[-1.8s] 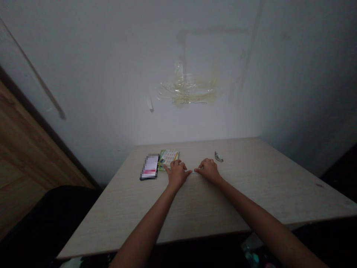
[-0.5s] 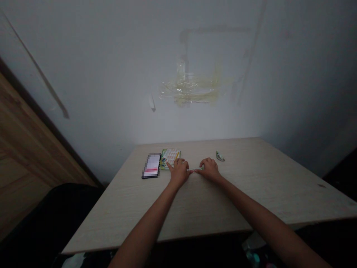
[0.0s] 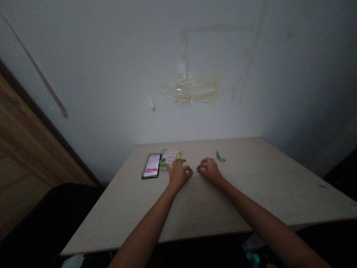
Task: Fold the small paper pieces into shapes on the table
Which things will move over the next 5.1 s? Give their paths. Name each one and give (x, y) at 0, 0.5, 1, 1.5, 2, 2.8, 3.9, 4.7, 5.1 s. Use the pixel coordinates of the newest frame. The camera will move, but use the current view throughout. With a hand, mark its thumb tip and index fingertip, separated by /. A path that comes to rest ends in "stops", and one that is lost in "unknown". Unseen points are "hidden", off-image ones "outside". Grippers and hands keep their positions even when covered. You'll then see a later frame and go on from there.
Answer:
right hand: (198, 169)/(198, 169) (200, 167)/(198, 164) (198, 169)/(200, 164) (196, 171)/(199, 166) (196, 166)/(198, 162) (199, 168)/(200, 165) (196, 165)/(198, 162) stops

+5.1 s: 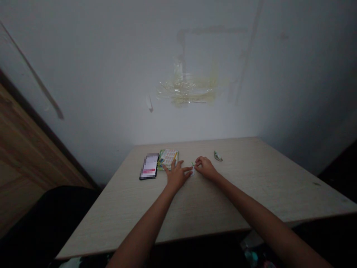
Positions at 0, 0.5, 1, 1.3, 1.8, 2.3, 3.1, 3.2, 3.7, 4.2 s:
right hand: (196, 167)/(196, 163) (195, 171)/(195, 167) (196, 169)/(196, 167) (197, 172)/(196, 169) (196, 170)/(196, 168) (196, 171)/(197, 170) (195, 175)/(196, 170) (195, 173)/(197, 169) (195, 175)/(197, 172) (197, 172)/(199, 169)

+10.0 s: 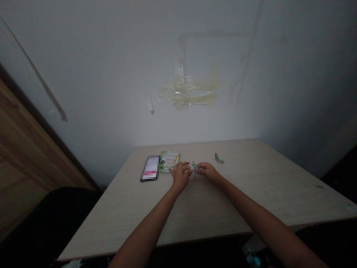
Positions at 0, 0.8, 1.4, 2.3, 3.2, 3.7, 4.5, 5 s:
small green and white folded paper: (219, 159) (219, 159) (219, 159) (219, 159) (219, 159) (219, 159) (215, 158) (207, 163)
right hand: (195, 171)/(196, 171) (196, 170)/(196, 170) (196, 169)/(196, 170) (196, 169)/(195, 170) (196, 169)/(195, 169) (198, 167)/(197, 167) (215, 161)/(216, 155) (211, 160)/(209, 158)

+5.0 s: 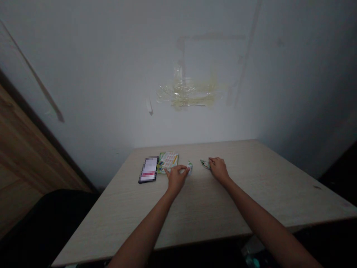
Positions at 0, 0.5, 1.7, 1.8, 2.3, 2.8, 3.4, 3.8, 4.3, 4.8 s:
small green and white folded paper: (190, 167) (191, 167) (191, 170) (191, 170) (190, 170) (190, 170) (190, 171) stops
small green and white folded paper: (205, 165) (204, 166) (195, 167) (195, 167) (192, 167) (192, 168) (191, 168) (195, 166) (199, 168) (199, 170)
left hand: (189, 168)/(188, 170) (190, 169)/(189, 170) (191, 168)/(191, 170) (191, 168)/(190, 170) (189, 167)/(189, 169) (188, 167)/(188, 169) (190, 168)/(190, 170) (190, 169)/(192, 169) (189, 175)/(195, 171) (192, 175)/(191, 169)
right hand: (210, 161)/(208, 159) (207, 164)/(205, 165) (197, 165)/(200, 168) (196, 165)/(199, 168) (194, 169)/(196, 164) (194, 175)/(193, 163) (194, 174)/(191, 163) (195, 174)/(195, 159) (199, 172)/(199, 162) (198, 175)/(197, 167)

